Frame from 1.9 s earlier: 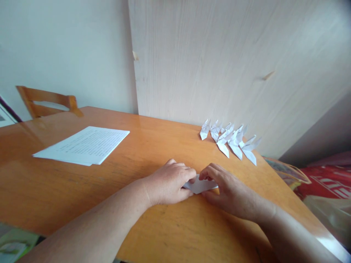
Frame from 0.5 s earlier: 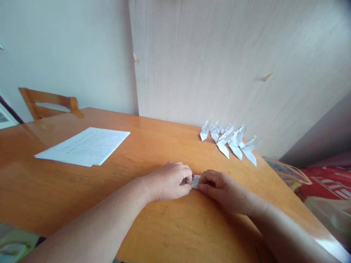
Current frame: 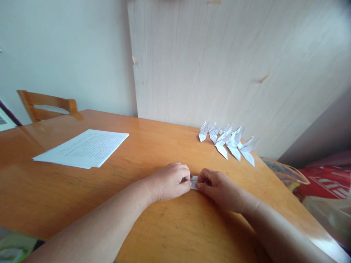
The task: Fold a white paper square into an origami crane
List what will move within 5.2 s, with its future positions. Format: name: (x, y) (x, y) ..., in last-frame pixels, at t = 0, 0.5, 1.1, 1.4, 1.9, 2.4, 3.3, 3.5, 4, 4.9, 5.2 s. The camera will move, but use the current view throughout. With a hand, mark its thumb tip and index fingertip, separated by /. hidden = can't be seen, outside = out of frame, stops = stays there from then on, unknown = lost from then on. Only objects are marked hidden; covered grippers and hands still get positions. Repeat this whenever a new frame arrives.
partly folded white origami paper: (194, 183) (193, 182) (195, 184) (198, 184) (198, 183) (201, 184) (190, 183) (189, 183) (187, 182) stops
left hand: (188, 183)/(186, 188) (185, 182)/(187, 183) (190, 183)/(195, 188) (189, 184)/(195, 187) (188, 183)/(195, 187) (188, 183)/(194, 187) (181, 181)/(186, 186) (180, 184)/(181, 187) (183, 188)/(177, 187) (181, 188)/(176, 185) (182, 189)/(177, 182)
right hand: (199, 185)/(202, 188) (200, 185)/(201, 186) (201, 184)/(203, 186) (202, 182)/(204, 185) (203, 187)/(209, 185) (215, 190)/(219, 188) (195, 187)/(198, 193) (194, 187)/(198, 192) (194, 188)/(200, 190) (192, 189)/(197, 186) (188, 187)/(195, 185)

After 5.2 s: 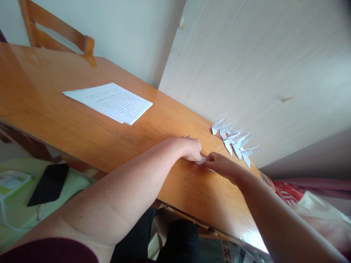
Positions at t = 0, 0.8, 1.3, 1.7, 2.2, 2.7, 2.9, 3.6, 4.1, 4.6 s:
left hand: (202, 165)/(194, 159) (201, 168)/(194, 155) (199, 167)/(195, 155) (201, 168)/(196, 157) (201, 168)/(194, 158) (193, 162)/(191, 160) stops

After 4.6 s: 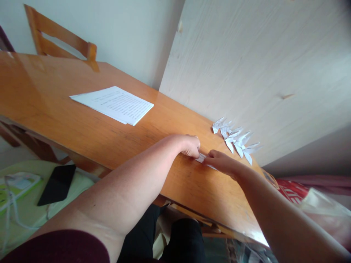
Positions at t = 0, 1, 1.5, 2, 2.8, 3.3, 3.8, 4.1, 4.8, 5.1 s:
partly folded white origami paper: (201, 159) (203, 159) (204, 159) (206, 160) (209, 162) (209, 162) (210, 162) stops
left hand: (194, 160)/(193, 159) (202, 161)/(193, 157) (201, 160)/(206, 158) (200, 161)/(205, 160) (200, 161)/(205, 160) (200, 160)/(205, 160) (198, 160)/(205, 160) (199, 159)/(205, 160) (200, 158)/(208, 155) (200, 157)/(212, 155)
right hand: (203, 162)/(207, 162) (202, 162)/(208, 163) (208, 166)/(209, 163) (209, 166)/(212, 163) (216, 169)/(219, 168) (220, 172)/(219, 168) (224, 173)/(221, 168) (226, 167)/(229, 167) (218, 153)/(217, 158) (218, 154)/(215, 159)

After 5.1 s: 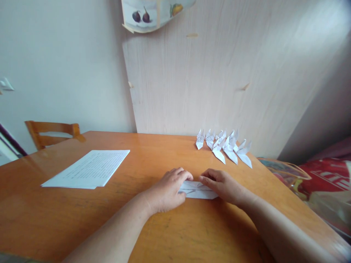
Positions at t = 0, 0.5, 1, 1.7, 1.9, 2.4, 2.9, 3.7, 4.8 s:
partly folded white origami paper: (196, 190) (196, 176) (192, 172) (192, 173) (193, 174) (194, 174) (194, 175) (192, 173) (196, 176)
left hand: (180, 193)/(193, 184) (182, 173)/(180, 157) (193, 171)/(195, 170) (195, 174)/(195, 176) (195, 175)/(196, 176) (196, 176)/(196, 178) (197, 177)/(197, 177) (196, 177)/(197, 178) (196, 176)/(195, 172)
right hand: (200, 179)/(202, 185) (202, 174)/(206, 180) (199, 171)/(200, 177) (201, 173)/(202, 177) (201, 173)/(202, 176) (201, 175)/(203, 176) (200, 178)/(204, 180) (198, 186)/(197, 188) (201, 172)/(202, 181)

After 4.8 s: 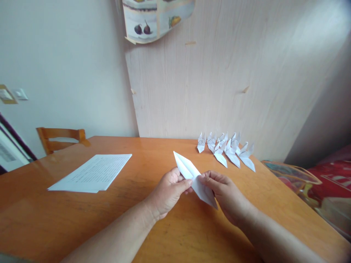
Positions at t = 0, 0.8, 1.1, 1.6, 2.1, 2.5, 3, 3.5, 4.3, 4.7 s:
partly folded white origami paper: (195, 180) (192, 176) stops
left hand: (195, 180)/(195, 176) (194, 179)/(191, 178) (195, 179)/(199, 175) (196, 179)/(198, 174) (195, 180)/(199, 179) (194, 180)/(199, 177) (197, 180)/(200, 178) (199, 180)/(202, 180) (195, 177)/(199, 177) (192, 176)/(196, 173)
right hand: (200, 176)/(202, 185) (198, 185)/(194, 185) (195, 191)/(192, 181) (199, 181)/(201, 180) (198, 182)/(199, 183) (197, 180)/(200, 181) (195, 182)/(199, 188) (198, 183)/(201, 189) (196, 187)/(194, 190) (198, 182)/(199, 179)

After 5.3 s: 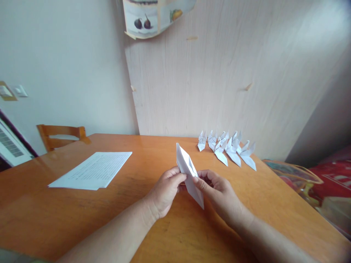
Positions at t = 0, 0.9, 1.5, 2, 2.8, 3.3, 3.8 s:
partly folded white origami paper: (190, 176) (192, 182) stops
left hand: (190, 177)/(196, 173) (194, 181)/(200, 177) (199, 182)/(201, 179) (194, 176)/(197, 178) (198, 179)/(198, 178) (197, 178)/(198, 179) (197, 181)/(197, 180)
right hand: (196, 176)/(193, 180) (197, 182)/(196, 186) (196, 176)/(200, 182) (196, 177)/(200, 186) (196, 177)/(198, 186) (197, 178)/(200, 187) (197, 177)/(201, 185)

